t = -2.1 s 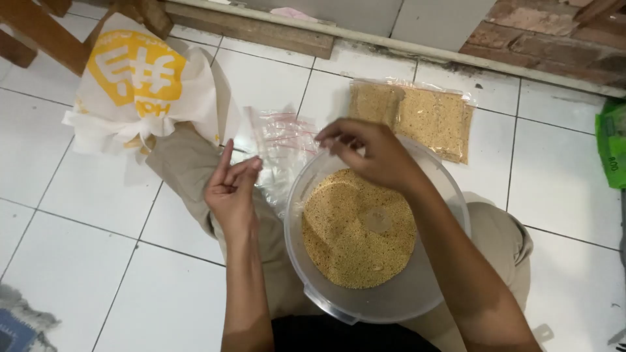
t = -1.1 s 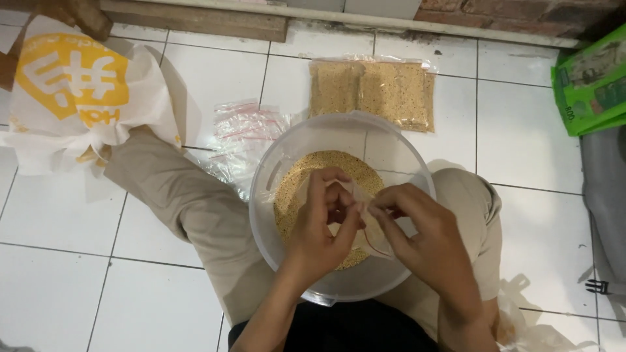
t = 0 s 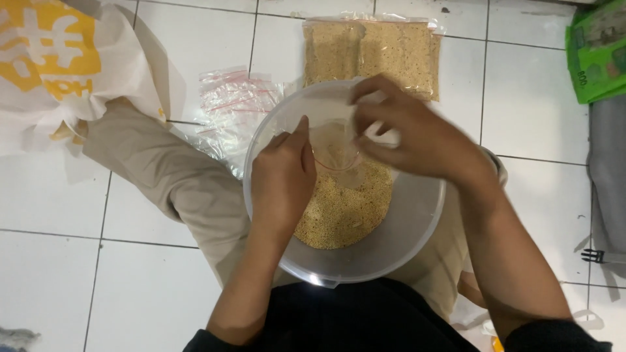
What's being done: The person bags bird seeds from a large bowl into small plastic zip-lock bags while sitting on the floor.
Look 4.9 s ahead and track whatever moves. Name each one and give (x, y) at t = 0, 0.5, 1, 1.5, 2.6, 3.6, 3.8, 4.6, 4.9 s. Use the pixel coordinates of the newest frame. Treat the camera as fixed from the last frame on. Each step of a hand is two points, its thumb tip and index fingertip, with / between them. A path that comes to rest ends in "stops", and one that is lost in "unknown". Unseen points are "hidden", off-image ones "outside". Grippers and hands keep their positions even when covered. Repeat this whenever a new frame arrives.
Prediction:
small clear zip-lock bag: (335, 149) (322, 148) (308, 131) (321, 151) (332, 143) (330, 147) stops
small clear scoop cup: (352, 176) (355, 176) hidden hidden (355, 125) (348, 110) (342, 95) (341, 104) (340, 105)
left hand: (304, 144)/(306, 122) (291, 142)/(299, 123) (275, 134)/(277, 105) (300, 145)/(308, 121) (318, 131)/(324, 121) (309, 130)/(319, 123) (308, 135)/(316, 129) (309, 131)/(316, 122) (311, 129)/(317, 122)
right hand: (360, 145)/(345, 130) (355, 163)/(363, 158) (337, 153)/(341, 145) (335, 224)/(323, 222) (362, 120)/(372, 125) (349, 109)/(341, 83) (346, 93)/(338, 65) (343, 102)/(338, 80) (341, 105)/(337, 81)

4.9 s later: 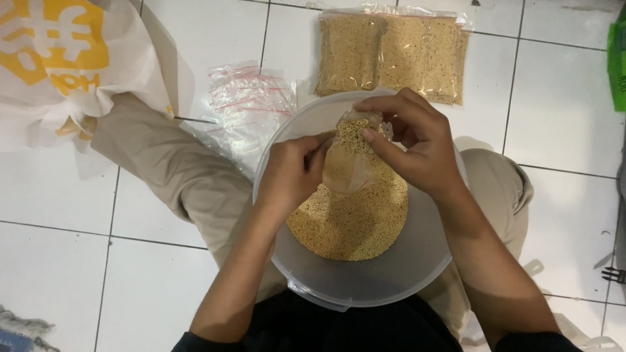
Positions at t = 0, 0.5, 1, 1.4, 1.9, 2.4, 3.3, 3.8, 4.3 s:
small clear zip-lock bag: (346, 170) (347, 170) (349, 165) (352, 161) (349, 162) (347, 166) (343, 141) (354, 164) (355, 160)
small clear scoop cup: (362, 131) (360, 132) (360, 131) (368, 122) (363, 124) (350, 134) hidden hidden (364, 222)
left hand: (327, 148)/(334, 139) (328, 144)/(334, 135) (327, 135)/(334, 129) (337, 131)/(342, 128) (332, 133)/(335, 128) (329, 134)/(337, 139) (307, 118)/(314, 101) (336, 137)/(345, 127) (334, 142)/(346, 134)
right hand: (363, 130)/(360, 104) (359, 133)/(359, 107) (355, 138)/(356, 111) (365, 127)/(368, 101) (361, 132)/(359, 109) (354, 147)/(344, 138) (343, 175)/(343, 171) (335, 242)/(325, 238) (379, 216)/(333, 211)

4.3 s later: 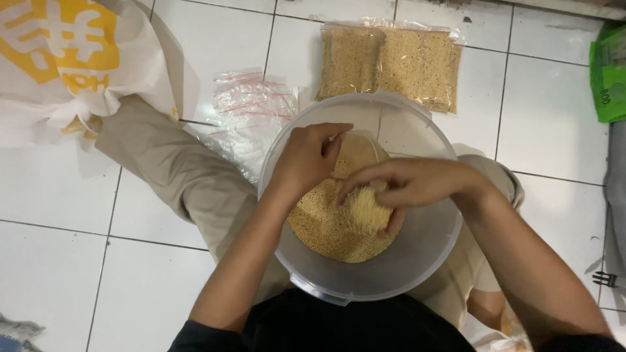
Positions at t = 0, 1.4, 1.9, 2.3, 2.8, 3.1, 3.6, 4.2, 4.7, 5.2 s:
small clear scoop cup: (367, 208) (376, 111) (370, 108) (378, 105) (386, 100) (383, 101) (382, 104) (380, 106) (374, 111) (361, 126)
left hand: (338, 134)/(349, 128) (333, 131)/(339, 125) (331, 131)/(338, 125) (334, 132)/(339, 126) (334, 130)/(349, 131) (334, 130)/(350, 132) (335, 129)/(346, 129) (335, 130)/(345, 131) (336, 130)/(346, 130) (326, 135)/(330, 147)
right hand: (382, 202)/(337, 199) (385, 117)/(360, 88) (380, 95)/(353, 75) (385, 90)/(368, 75) (393, 90)/(383, 70) (380, 100)/(378, 74) (383, 96)/(375, 76) (378, 107)/(372, 81) (361, 119)/(360, 90) (341, 149)/(335, 112)

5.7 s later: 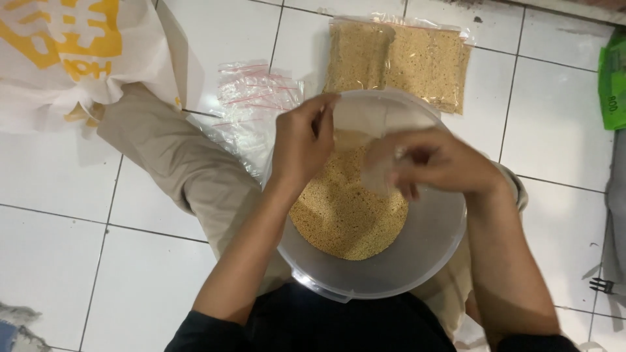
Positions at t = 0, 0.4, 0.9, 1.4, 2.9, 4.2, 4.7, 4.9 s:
small clear zip-lock bag: (354, 127) (357, 125) (366, 144) (361, 151) stops
small clear scoop cup: (381, 166) (379, 179) (377, 195) (375, 210) (378, 111) (376, 114) (379, 117) (380, 111)
left hand: (327, 107)/(339, 98) (329, 103)/(340, 92) (350, 123)/(360, 118) (346, 133)/(352, 129) (340, 127)/(345, 122) stops
right hand: (388, 178)/(373, 168) (367, 167)/(374, 157) (355, 239)/(340, 231) (365, 212)/(345, 210) (378, 118)/(367, 89) (378, 121)/(366, 90) (380, 126)/(368, 95) (379, 124)/(372, 85)

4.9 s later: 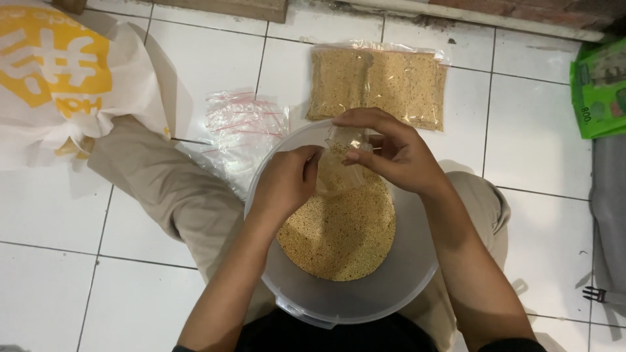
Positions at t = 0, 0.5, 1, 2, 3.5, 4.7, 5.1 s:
small clear scoop cup: (347, 144) (345, 146) (343, 152) (353, 177) (338, 250) (348, 145) (348, 142)
left hand: (319, 159)/(323, 153) (315, 160)/(321, 154) (317, 159)/(320, 154) (308, 154)/(321, 142) (314, 160)/(320, 153) stops
right hand: (348, 156)/(338, 121) (345, 168)/(336, 122) (338, 171)/(335, 130) (336, 205)/(344, 165) (342, 246)/(348, 239) (353, 142)/(363, 147) (355, 135)/(367, 140)

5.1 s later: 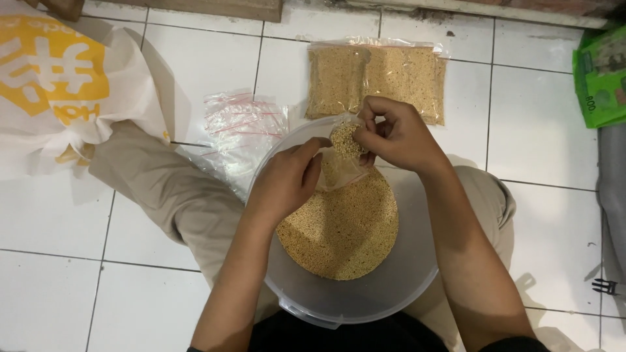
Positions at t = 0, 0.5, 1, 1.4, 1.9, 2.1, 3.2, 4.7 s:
small clear scoop cup: (348, 138) (348, 135) (345, 137) (342, 136) (341, 133) (340, 131) (339, 130) (332, 130)
left hand: (319, 158)/(329, 147) (318, 156)/(331, 144) (318, 157)/(328, 145) (319, 159)/(326, 145) (318, 162)/(326, 144) (318, 160)/(326, 145) (318, 158)/(325, 145) (315, 161)/(319, 160)
right hand: (355, 131)/(367, 135) (355, 131)/(371, 132) (356, 139)/(347, 104) (346, 138)/(333, 113) (346, 134)/(334, 106) (347, 135)/(335, 108) (344, 135)/(337, 107) (343, 146)/(333, 101)

